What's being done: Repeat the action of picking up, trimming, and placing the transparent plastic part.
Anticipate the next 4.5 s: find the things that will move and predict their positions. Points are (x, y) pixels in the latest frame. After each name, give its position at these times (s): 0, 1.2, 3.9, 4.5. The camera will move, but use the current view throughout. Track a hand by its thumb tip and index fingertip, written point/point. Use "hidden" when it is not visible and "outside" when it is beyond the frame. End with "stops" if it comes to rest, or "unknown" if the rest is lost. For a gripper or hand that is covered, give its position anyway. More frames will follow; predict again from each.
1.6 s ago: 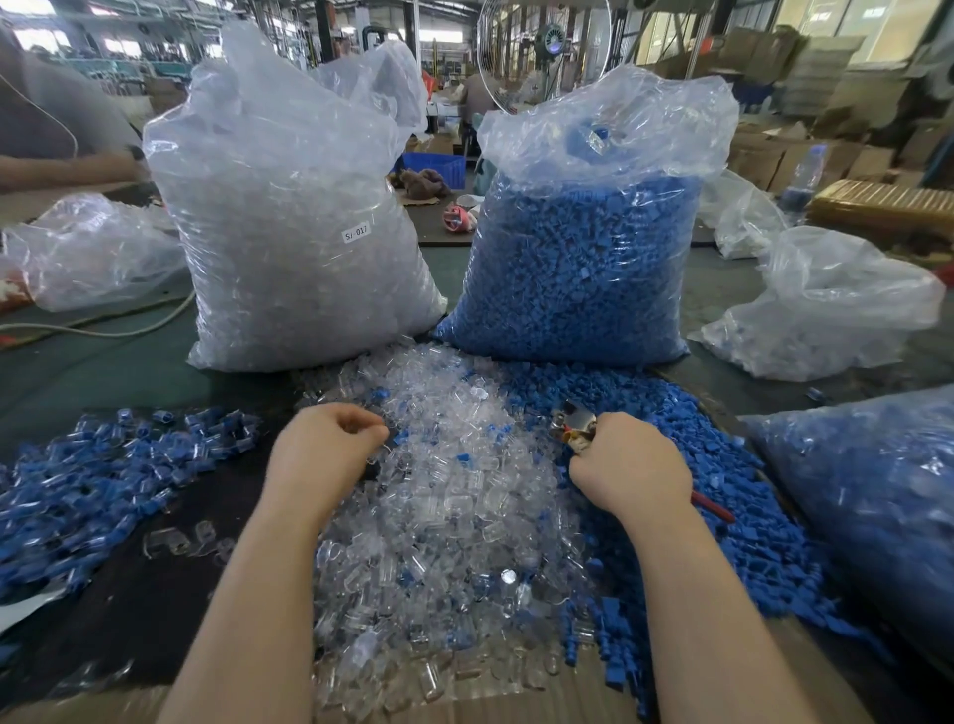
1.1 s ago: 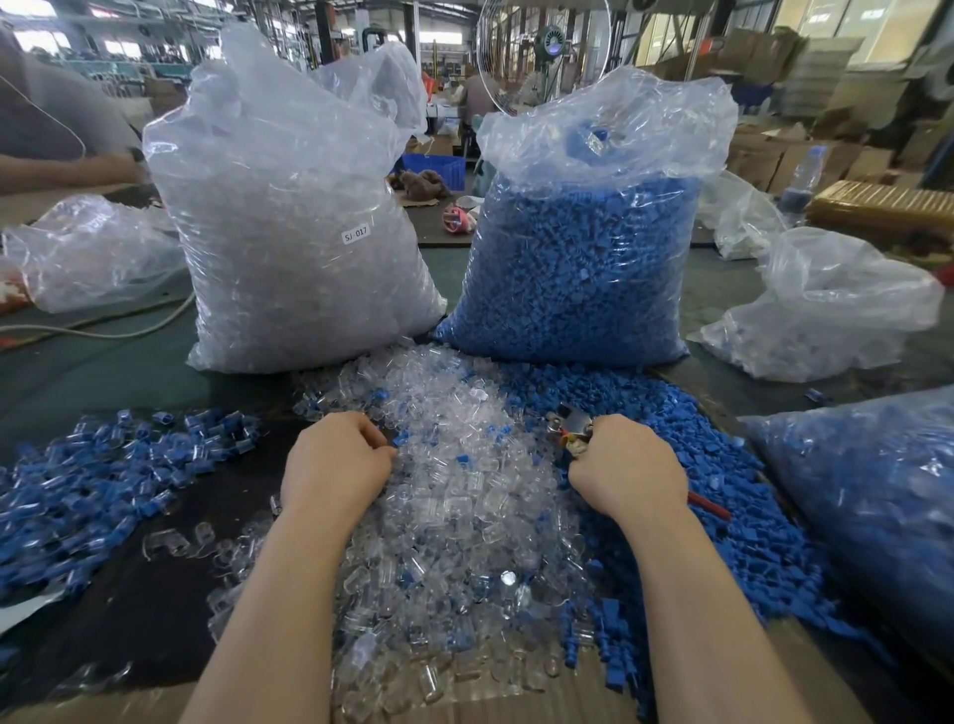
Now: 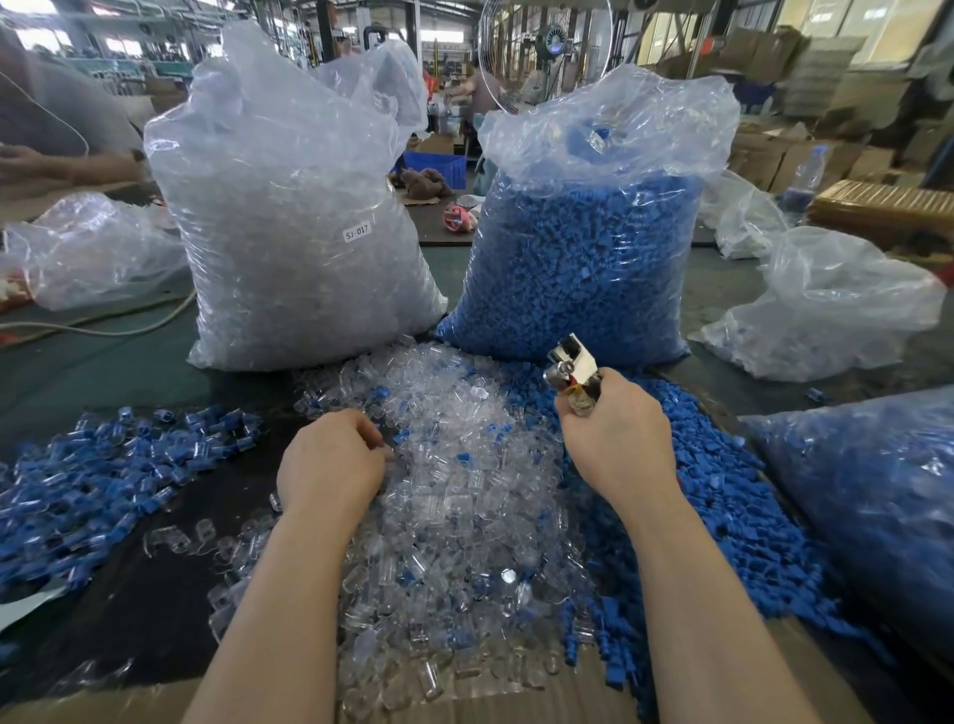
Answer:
pliers with yellow and red handles: (578, 388) (564, 366) (581, 438) (572, 439)
left hand: (381, 439)/(379, 434) (510, 370)/(503, 364) (279, 395)/(276, 386) (381, 464)/(391, 448)
right hand: (563, 389)/(581, 404) (521, 360)/(533, 367) (588, 460)/(596, 458) (580, 459)/(586, 455)

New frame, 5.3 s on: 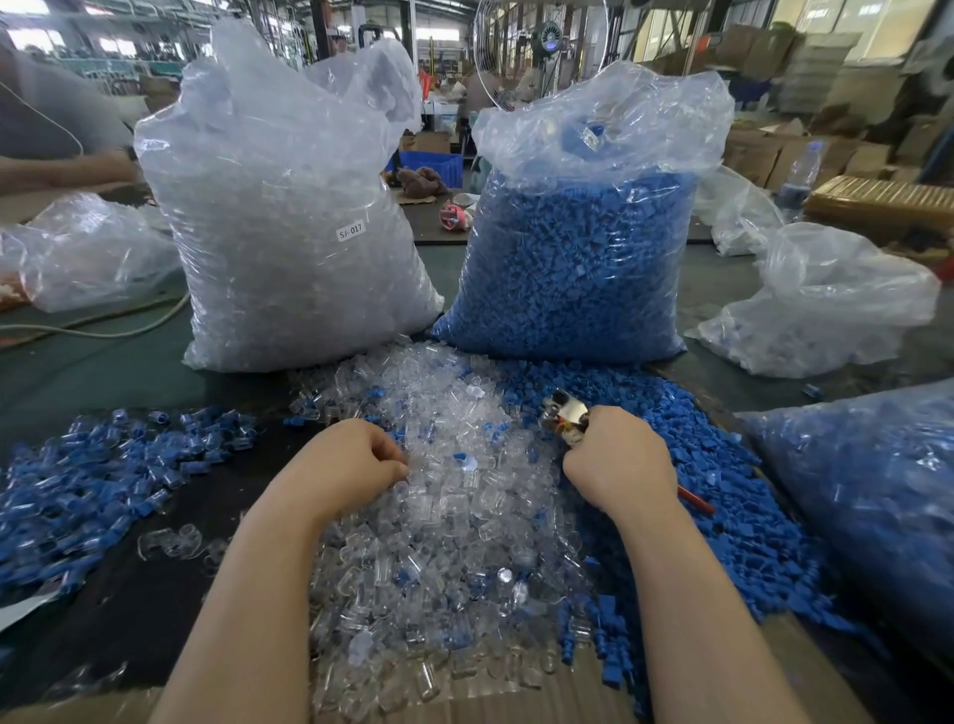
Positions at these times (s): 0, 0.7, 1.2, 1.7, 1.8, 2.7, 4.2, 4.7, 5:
pliers with yellow and red handles: (572, 427) (577, 383) (580, 368) (548, 369) (548, 370) (548, 378) (537, 400) (580, 421) (585, 427)
small transparent plastic part: hidden (418, 403) (471, 391) (486, 378) (487, 379) (496, 378) (497, 376) hidden hidden
left hand: (405, 465)/(413, 470) (402, 396)/(417, 390) (455, 383)/(462, 382) (485, 376)/(488, 397) (491, 378)/(493, 395) (496, 375)/(495, 404) (491, 379)/(501, 398) unknown
right hand: (583, 452)/(588, 448) (551, 388)/(567, 397) (541, 378)/(542, 373) (506, 376)/(523, 385) (510, 374)/(526, 385) (520, 392)/(525, 393) (523, 420)/(528, 424) (579, 437)/(592, 436) (589, 451)/(601, 447)

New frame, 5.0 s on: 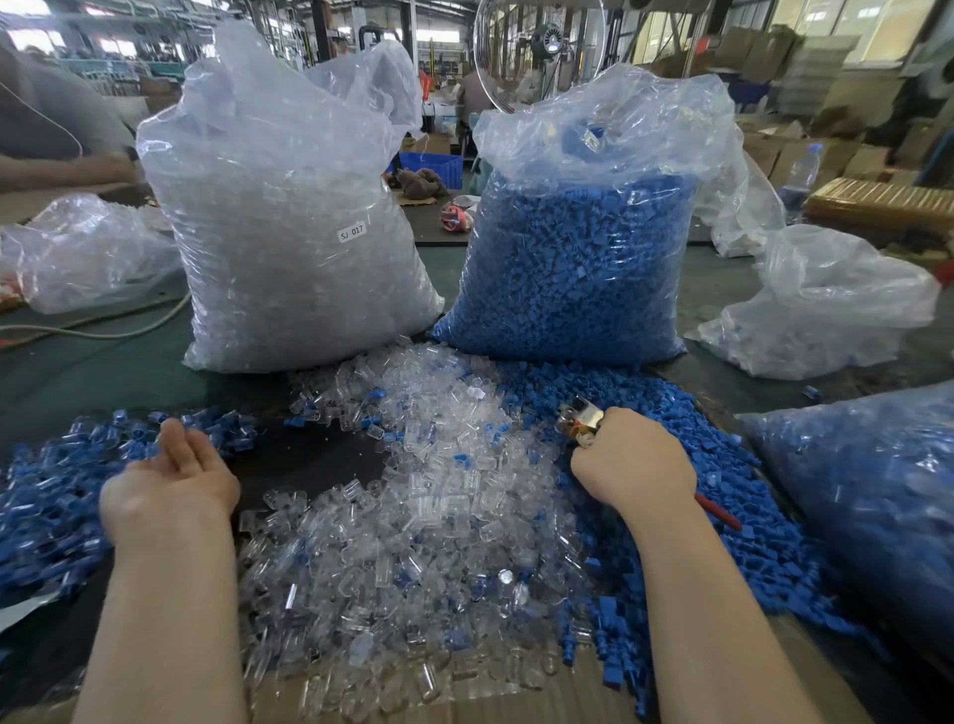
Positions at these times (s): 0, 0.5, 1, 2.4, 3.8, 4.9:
pliers with yellow and red handles: (584, 428) (577, 437) (572, 440) (582, 394) (555, 365) (539, 395)
small transparent plastic part: hidden hidden hidden (450, 382) (497, 363) (501, 369)
right hand: (588, 453)/(600, 448) (587, 461)/(595, 455) (579, 456)/(583, 449) (567, 417)/(579, 419) (515, 372)/(520, 375) (527, 415)/(534, 415)

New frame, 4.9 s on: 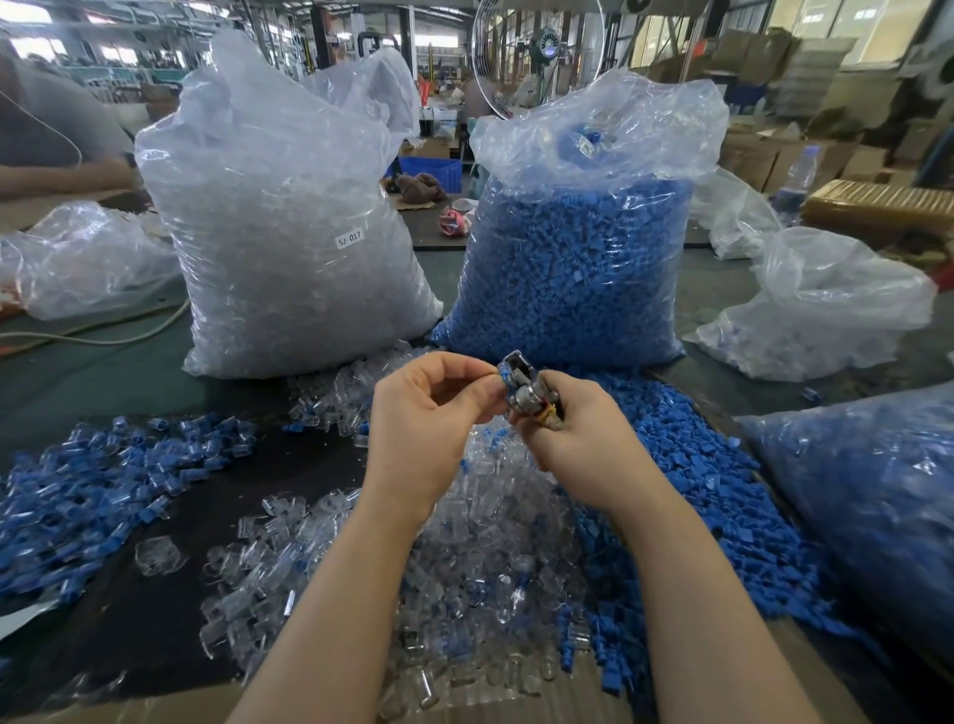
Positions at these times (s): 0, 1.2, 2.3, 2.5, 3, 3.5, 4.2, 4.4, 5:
pliers with yellow and red handles: (537, 400) (549, 406) (494, 400) (553, 381) (558, 418) (554, 396) (565, 417) (563, 405) (583, 387)
small transparent plastic part: hidden hidden hidden hidden hidden hidden (457, 433) (478, 425) (496, 420)
left hand: (499, 385)/(498, 375) (186, 458)/(200, 429) (427, 360)/(429, 386) (371, 429)/(321, 410) (390, 473)/(408, 433) (431, 462)/(434, 429) (469, 442)/(438, 433) (492, 429)/(458, 427) (490, 417)/(482, 424)
right hand: (525, 420)/(531, 420) (535, 417)/(558, 426) (518, 431)/(520, 384) (564, 421)/(582, 408) (579, 460)/(587, 449) (566, 442)/(568, 437) (588, 454)/(598, 454) (583, 440)/(589, 442) (600, 434)/(613, 427)

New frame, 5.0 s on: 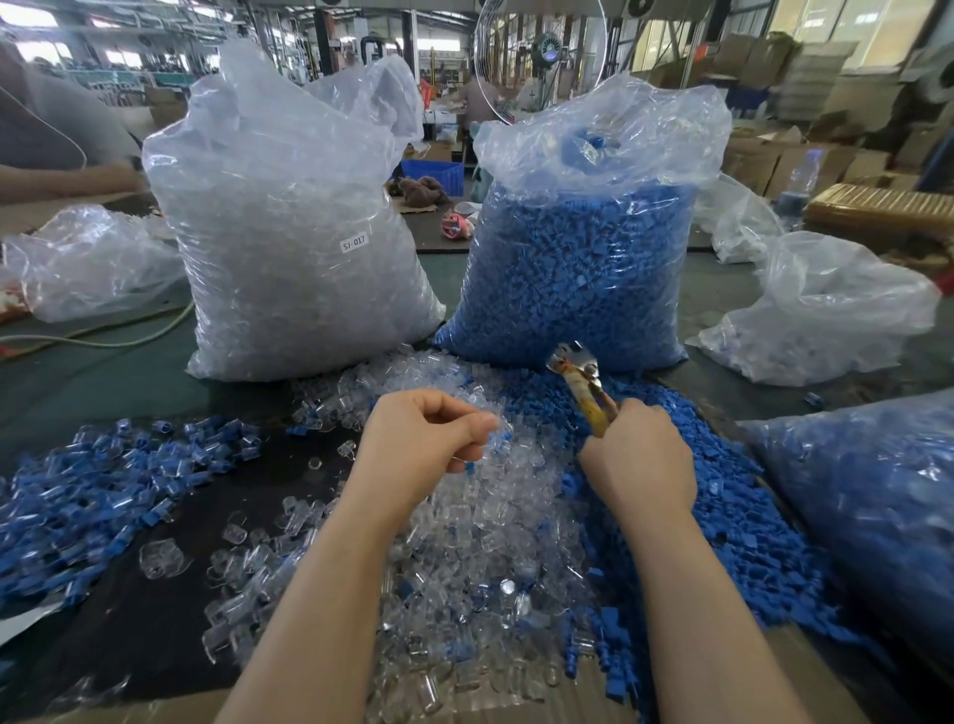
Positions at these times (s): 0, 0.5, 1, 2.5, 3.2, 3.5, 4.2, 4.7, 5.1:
pliers with yellow and red handles: (584, 391) (578, 424) (581, 383) (531, 355) (587, 424) (585, 410) (571, 407) (544, 344) (523, 344)
small transparent plastic part: (498, 424) (492, 423) (495, 415) (494, 399) (488, 401) (487, 400) (487, 402) (487, 396) (489, 394)
left hand: (492, 420)/(484, 428) (487, 420)/(482, 427) (484, 414)/(479, 416) (493, 397)/(482, 398) (483, 402)/(476, 403) (482, 404)/(477, 402) (481, 406)/(476, 403) (482, 401)/(477, 397) (492, 399)/(490, 395)
right hand: (602, 438)/(615, 431) (599, 463)/(610, 468) (595, 428)/(603, 430) (519, 407)/(530, 420) (608, 465)/(618, 469) (603, 451)/(617, 457) (588, 448)/(593, 448) (520, 396)/(513, 389) (506, 398)/(511, 398)

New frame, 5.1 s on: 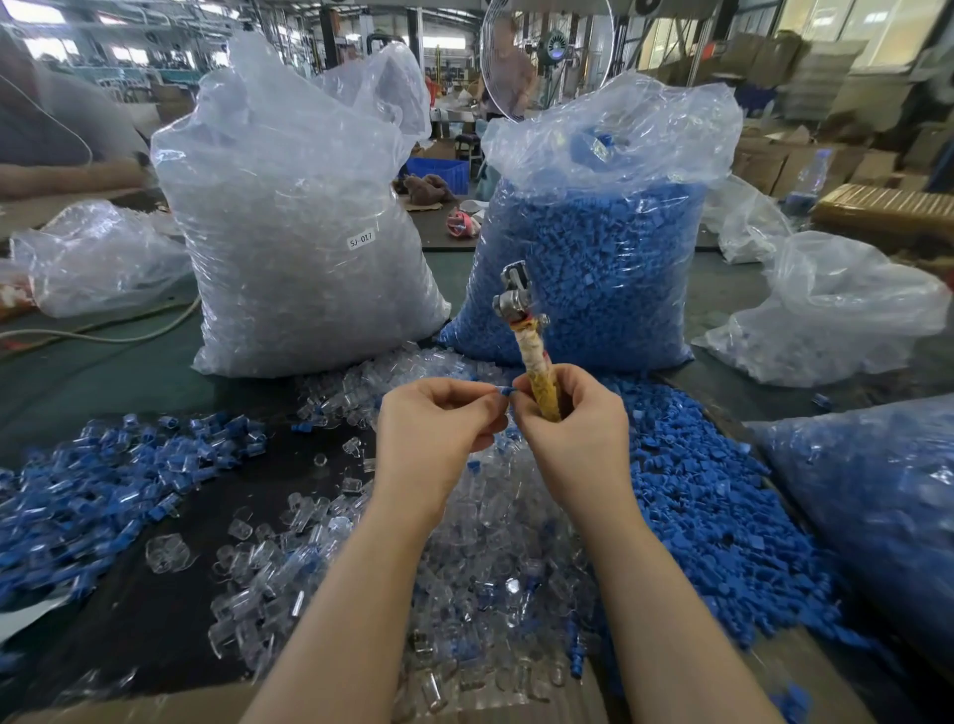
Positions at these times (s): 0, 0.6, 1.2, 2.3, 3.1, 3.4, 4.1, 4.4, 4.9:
pliers with yellow and red handles: (531, 343) (529, 344) (514, 397) (511, 401) (563, 393) (585, 407) (582, 423) (583, 361) (559, 335)
small transparent plastic part: (496, 393) (493, 388) (460, 364) (456, 363) hidden hidden hidden hidden hidden
small blue plastic insert: (507, 391) (498, 384) (464, 361) (460, 357) hidden hidden hidden hidden hidden
small transparent plastic part: hidden hidden hidden hidden hidden hidden (373, 400) (479, 391) (500, 385)
left hand: (499, 398)/(498, 394) (488, 390)/(486, 387) (457, 371)/(457, 365) (451, 368)/(453, 361) (201, 464)/(225, 439) (243, 424)/(241, 413) (382, 407)/(378, 393) (482, 398)/(464, 380) (513, 394)/(496, 388)
right hand: (513, 397)/(518, 397) (508, 404)/(504, 391) (522, 469)/(514, 441) (540, 465)/(521, 443) (574, 418)/(580, 423) (606, 448)/(616, 450) (608, 463)/(615, 463) (558, 396)/(568, 409) (519, 375)/(528, 388)

